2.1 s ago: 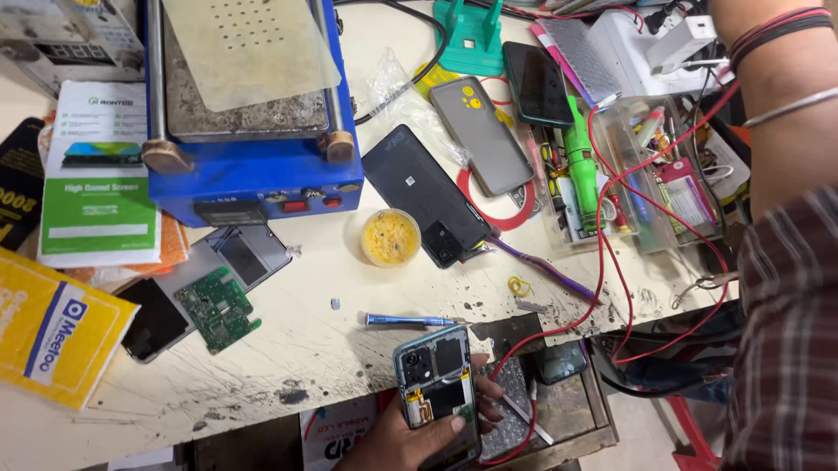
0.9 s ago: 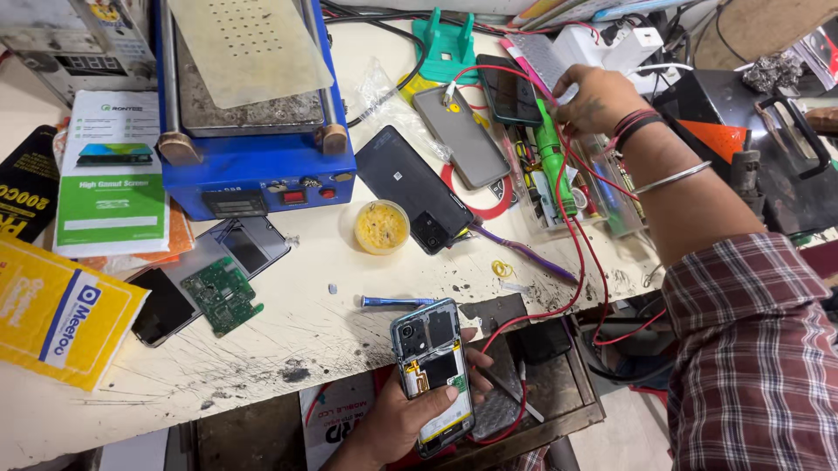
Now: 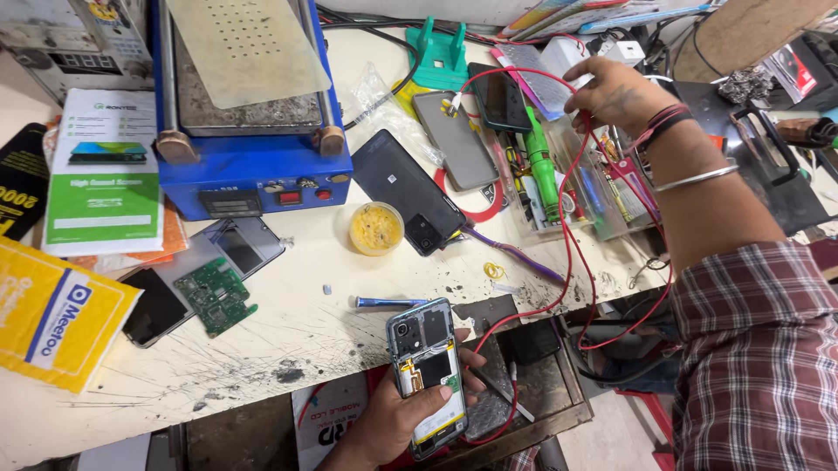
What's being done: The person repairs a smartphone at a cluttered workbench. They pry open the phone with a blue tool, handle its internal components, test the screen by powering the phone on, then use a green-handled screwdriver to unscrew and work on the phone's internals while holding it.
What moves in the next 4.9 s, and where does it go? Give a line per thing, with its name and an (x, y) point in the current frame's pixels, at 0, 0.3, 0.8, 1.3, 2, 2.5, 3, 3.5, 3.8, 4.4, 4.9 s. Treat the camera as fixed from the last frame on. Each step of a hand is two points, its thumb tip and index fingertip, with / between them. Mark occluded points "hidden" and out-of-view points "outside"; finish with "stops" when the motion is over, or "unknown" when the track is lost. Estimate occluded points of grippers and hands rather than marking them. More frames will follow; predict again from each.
opened smartphone with exposed battery: (428, 378) (432, 374) (429, 363) (426, 344) (434, 406) (427, 442) (449, 465) (448, 453) stops
green-handled screwdriver tool: (542, 165) (542, 165) (542, 165) (542, 165) (548, 177) (623, 166) (608, 405) (585, 406) (586, 409) stops
thin red power cord: (642, 321) (649, 312) (652, 284) (616, 299) (674, 186) (674, 186) (671, 346) (638, 352) (631, 351) (625, 355) (627, 359)
left hand: (449, 388)/(462, 333) (453, 384)/(463, 330) (450, 380)/(462, 324) (442, 352)/(460, 311) (448, 418)/(471, 359) (440, 459)/(470, 386) outside/(488, 437) (463, 468)/(489, 446) (463, 464)/(486, 444) stops
right hand: (572, 104)/(566, 90) (563, 88)/(566, 78) (626, 25)/(622, 22) (647, 11)/(629, 17) (532, 181)/(558, 151) (598, 191)/(619, 175) (563, 456)/(563, 403) (515, 446)/(521, 416) (514, 447)/(522, 423) (509, 454)/(519, 431) (509, 453)/(522, 433)

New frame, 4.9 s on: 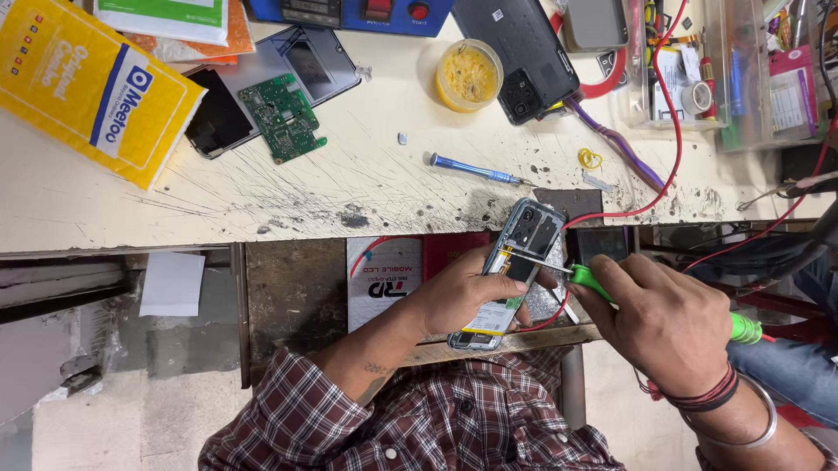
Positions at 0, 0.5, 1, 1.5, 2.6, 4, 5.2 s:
green-handled screwdriver tool: (639, 294) (646, 291) (649, 292) (648, 290) (651, 279) (667, 264) (689, 266)
thin red power cord: (818, 164) (821, 163) (828, 163) (829, 163) (835, 156) outside outside
left hand: (522, 284)/(548, 279) (521, 286)/(549, 280) (523, 287)/(548, 241) (522, 287)/(542, 226) (520, 286)/(538, 221) (527, 284)/(563, 240) (524, 284)/(565, 252)
right hand: (574, 289)/(595, 271) (579, 284)/(601, 268) (583, 282)/(603, 267) (583, 279)/(604, 262) (583, 267)/(605, 250) (593, 244)/(615, 234) (608, 246)/(633, 232)

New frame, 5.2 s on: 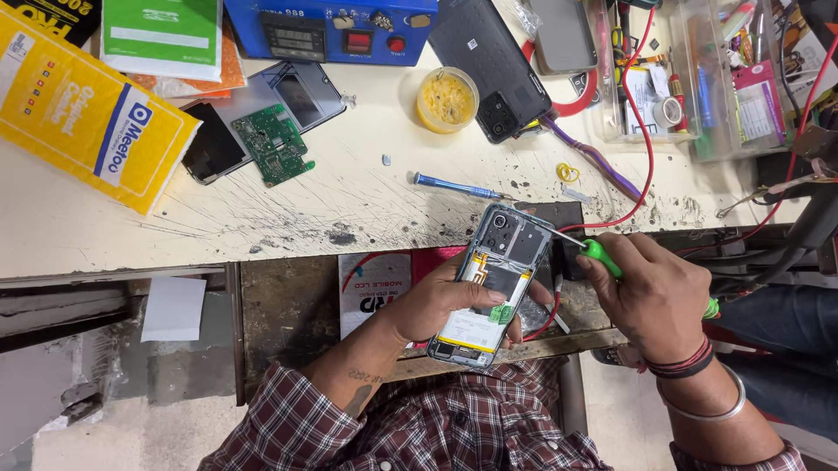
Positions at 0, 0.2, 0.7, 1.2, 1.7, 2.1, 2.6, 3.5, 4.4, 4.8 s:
opened smartphone with exposed battery: (490, 288) (490, 287) (505, 310) (497, 294) (496, 290) (499, 290) (499, 292) (502, 305) (500, 297) (501, 298)
green-handled screwdriver tool: (631, 273) (636, 274) (675, 255) (651, 282) (650, 279) (655, 280) (654, 281) (655, 274) (638, 280) (639, 277)
thin red power cord: (791, 167) (795, 168) (798, 169) (802, 167) (808, 166) (822, 166) (820, 173) stops
left hand: (495, 296)/(536, 264) (495, 294)/(536, 262) (508, 320)/(548, 279) (504, 304)/(541, 258) (503, 299)/(539, 266) (508, 300)/(542, 266) (506, 302)/(541, 261) (509, 316)/(546, 282) (506, 306)/(542, 272) (507, 308)/(543, 274)
right hand: (579, 257)/(601, 243) (582, 258)/(603, 246) (627, 231)/(646, 229) (596, 270)/(617, 251) (597, 266)/(618, 248) (601, 268)/(623, 250) (599, 268)/(622, 252) (601, 261)/(620, 247) (585, 269)/(607, 251) (585, 266)/(606, 248)

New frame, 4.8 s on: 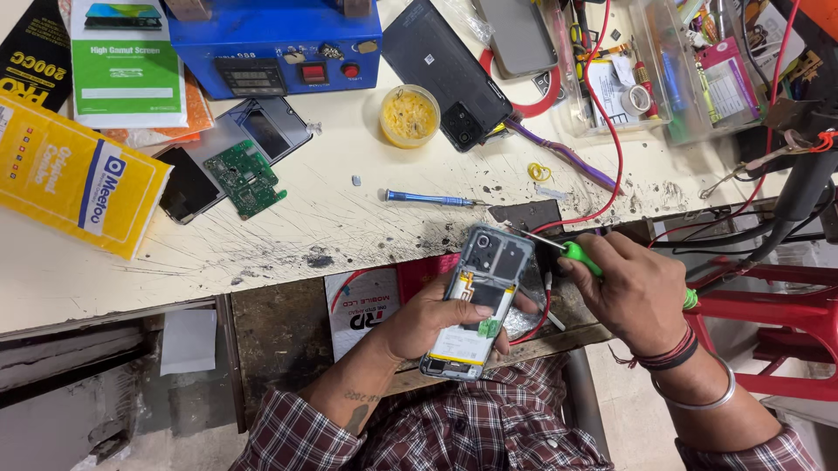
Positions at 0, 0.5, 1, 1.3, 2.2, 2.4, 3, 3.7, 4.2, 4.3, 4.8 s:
green-handled screwdriver tool: (613, 268) (596, 272) (596, 273) (595, 273) (596, 274) (597, 277) (604, 281) (595, 271) (608, 273) (607, 278) (608, 289)
thin red power cord: (766, 150) (770, 147) (768, 149) (767, 150) (767, 152) (767, 152) (765, 151) (771, 146) (772, 148) (773, 149) (780, 161)
left hand: (483, 312)/(518, 275) (481, 313)/(517, 277) (482, 318)/(517, 275) (483, 317)/(518, 277) (478, 318)/(514, 275) (476, 316)/(510, 268) (475, 317)/(509, 267) (482, 322)/(520, 282) (480, 321)/(517, 272) (479, 317)/(516, 271) (485, 291)/(513, 279)
right hand: (560, 262)/(579, 243) (544, 267)/(561, 245) (544, 267)/(560, 247) (541, 269)/(557, 247) (541, 269)/(560, 249) (545, 269)/(563, 249) (552, 273)/(570, 254) (540, 265)/(555, 242) (559, 258)/(575, 245) (561, 265)/(577, 251) (562, 275)/(577, 259)

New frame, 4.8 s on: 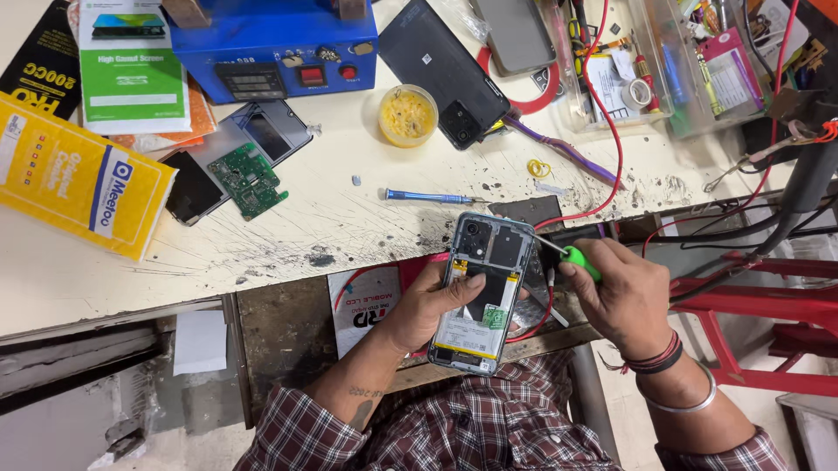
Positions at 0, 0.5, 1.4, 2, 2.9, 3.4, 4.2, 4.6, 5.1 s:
opened smartphone with exposed battery: (481, 294) (477, 287) (474, 280) (466, 279) (467, 281) (463, 279) (467, 280) (469, 283) (471, 288)
green-handled screwdriver tool: (605, 276) (593, 283) (590, 280) (582, 301) (581, 300) (575, 314) (576, 308) (581, 304) (583, 299)
thin red power cord: (773, 144) (771, 149) (782, 144) (779, 149) (775, 156) (773, 161) stops
left hand: (482, 278)/(510, 267) (485, 277)/(499, 264) (482, 273)/(496, 262) (474, 270)/(489, 262) (476, 274)/(489, 264) (468, 273)/(479, 272) (476, 273)/(491, 267) stops
right hand: (560, 263)/(575, 247) (552, 274)/(567, 255) (547, 271)/(561, 251) (542, 292)/(552, 274) (541, 291)/(552, 273) (537, 306)/(549, 288) (536, 302)/(549, 285) (539, 295)/(552, 279) (543, 289)/(554, 271)

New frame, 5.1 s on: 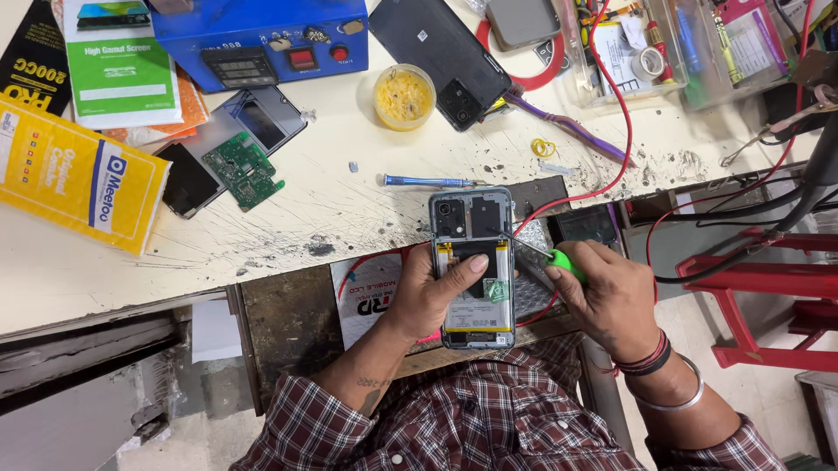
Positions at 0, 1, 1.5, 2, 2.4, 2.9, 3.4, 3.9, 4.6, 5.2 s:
opened smartphone with exposed battery: (473, 270) (466, 264) (473, 269) (484, 271) (488, 272) (490, 271) (489, 273) (493, 273) (500, 281) (501, 277)
green-handled screwdriver tool: (589, 279) (582, 287) (588, 278) (593, 261) (600, 253) (598, 273) (599, 267) (567, 263) (569, 274) (565, 281)
thin red power cord: (795, 131) (792, 130) (792, 129) (817, 135) (826, 142) (837, 152) outside outside outside outside
left hand: (483, 262)/(495, 250) (476, 259)/(490, 247) (481, 264)/(490, 249) (491, 263)/(502, 255) (497, 264)/(509, 254) (497, 260)/(511, 242) (495, 264)/(504, 240) (502, 264)/(513, 252) (512, 278)/(523, 256) (512, 277)/(520, 254)
right hand: (547, 269)/(559, 251) (540, 279)/(552, 260) (548, 269)/(559, 252) (557, 251)/(567, 232) (564, 242)/(573, 224) (562, 260)/(569, 244) (565, 255)/(572, 240) (528, 271)/(524, 263) (531, 281)/(521, 270) (532, 300)/(520, 280)

